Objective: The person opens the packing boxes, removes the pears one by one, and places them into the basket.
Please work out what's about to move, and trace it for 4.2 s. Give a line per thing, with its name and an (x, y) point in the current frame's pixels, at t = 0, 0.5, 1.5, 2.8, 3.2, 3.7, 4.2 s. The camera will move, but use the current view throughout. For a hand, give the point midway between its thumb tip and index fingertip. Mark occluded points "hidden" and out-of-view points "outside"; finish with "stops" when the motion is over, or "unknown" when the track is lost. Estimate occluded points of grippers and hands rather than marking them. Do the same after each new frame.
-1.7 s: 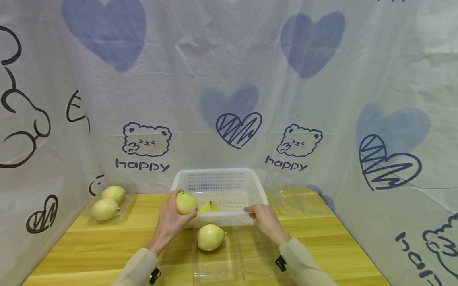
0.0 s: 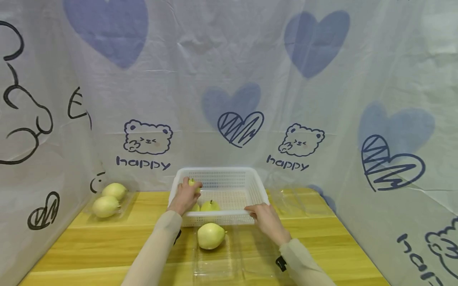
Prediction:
yellow pear: (192, 186) (195, 189) (193, 194) stops
left hand: (201, 187) (202, 191) (198, 191) (175, 196) (174, 197) (175, 202) (174, 202)
right hand: (245, 208) (245, 208) (245, 208) (230, 220) (221, 229) (211, 229) (207, 239)

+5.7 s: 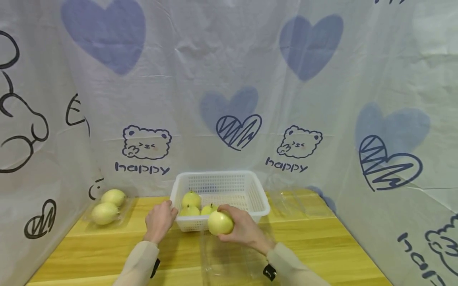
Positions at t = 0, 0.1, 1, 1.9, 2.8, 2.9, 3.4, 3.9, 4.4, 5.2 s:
yellow pear: (220, 223) (223, 216) (233, 199) (231, 203) (230, 209) stops
left hand: (174, 207) (175, 207) (175, 206) (175, 207) (174, 207) (174, 207) (174, 207) (174, 206) (171, 201) (154, 210)
right hand: (217, 219) (219, 211) (229, 195) (225, 200) (224, 205) (223, 206) (222, 198) (228, 196) (236, 211) (243, 214)

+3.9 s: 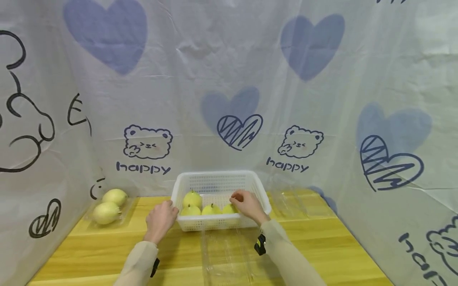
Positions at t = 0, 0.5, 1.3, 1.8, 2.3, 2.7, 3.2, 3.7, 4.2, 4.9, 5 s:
open clear plastic clamshell box: (243, 256) (243, 256) (243, 256) (243, 256) (244, 255) (250, 254) (262, 253) (282, 250) (300, 248) (318, 243) (319, 242)
left hand: (175, 205) (173, 200) (155, 210) (164, 208) (175, 198) stops
right hand: (229, 195) (237, 211) (244, 213) (238, 237) (233, 236) (240, 234) (254, 232) (270, 229) (288, 230) (306, 225) (308, 225)

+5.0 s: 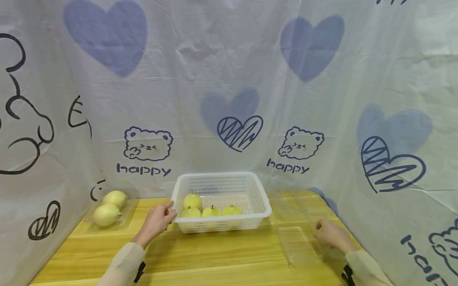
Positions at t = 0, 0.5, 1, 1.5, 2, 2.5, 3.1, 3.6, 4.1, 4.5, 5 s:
clear plastic box with two pears: (110, 210) (110, 210) (110, 210) (110, 210) (110, 210) (111, 209) (111, 209) (112, 209) (113, 209) (116, 210) (120, 218)
left hand: (176, 202) (176, 202) (171, 203) (144, 212) (124, 212) (123, 212) (123, 212) (125, 212) (126, 213) (129, 216) (141, 224)
right hand: (309, 227) (311, 221) (287, 209) (259, 208) (253, 211) stops

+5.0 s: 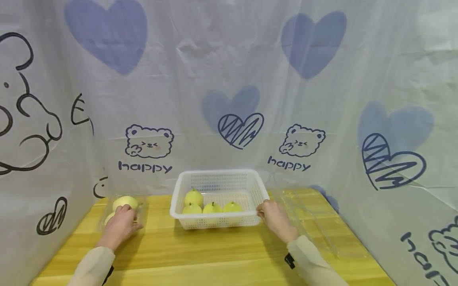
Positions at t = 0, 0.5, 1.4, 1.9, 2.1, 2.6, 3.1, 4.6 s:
clear plastic box with two pears: (122, 214) (133, 223) (139, 226) (139, 227) (142, 230) (146, 241) (157, 247) (214, 250)
left hand: (143, 221) (155, 230) (145, 212) (140, 215) (143, 217) (146, 226) (156, 230) (204, 234)
right hand: (254, 210) (254, 209) (254, 209) (254, 209) (254, 209) (254, 208) (254, 209) (217, 249)

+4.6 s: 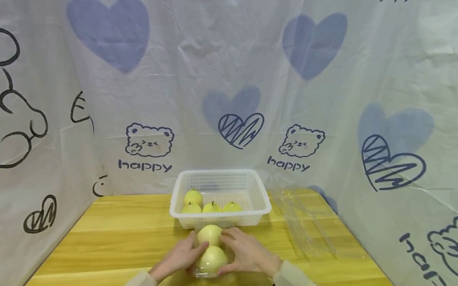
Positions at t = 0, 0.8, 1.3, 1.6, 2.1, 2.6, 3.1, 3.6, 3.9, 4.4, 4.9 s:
left hand: (204, 233) (207, 242) (205, 255) (205, 260) (203, 263) (204, 260) (205, 245) (205, 224) stops
right hand: (216, 248) (208, 252) stops

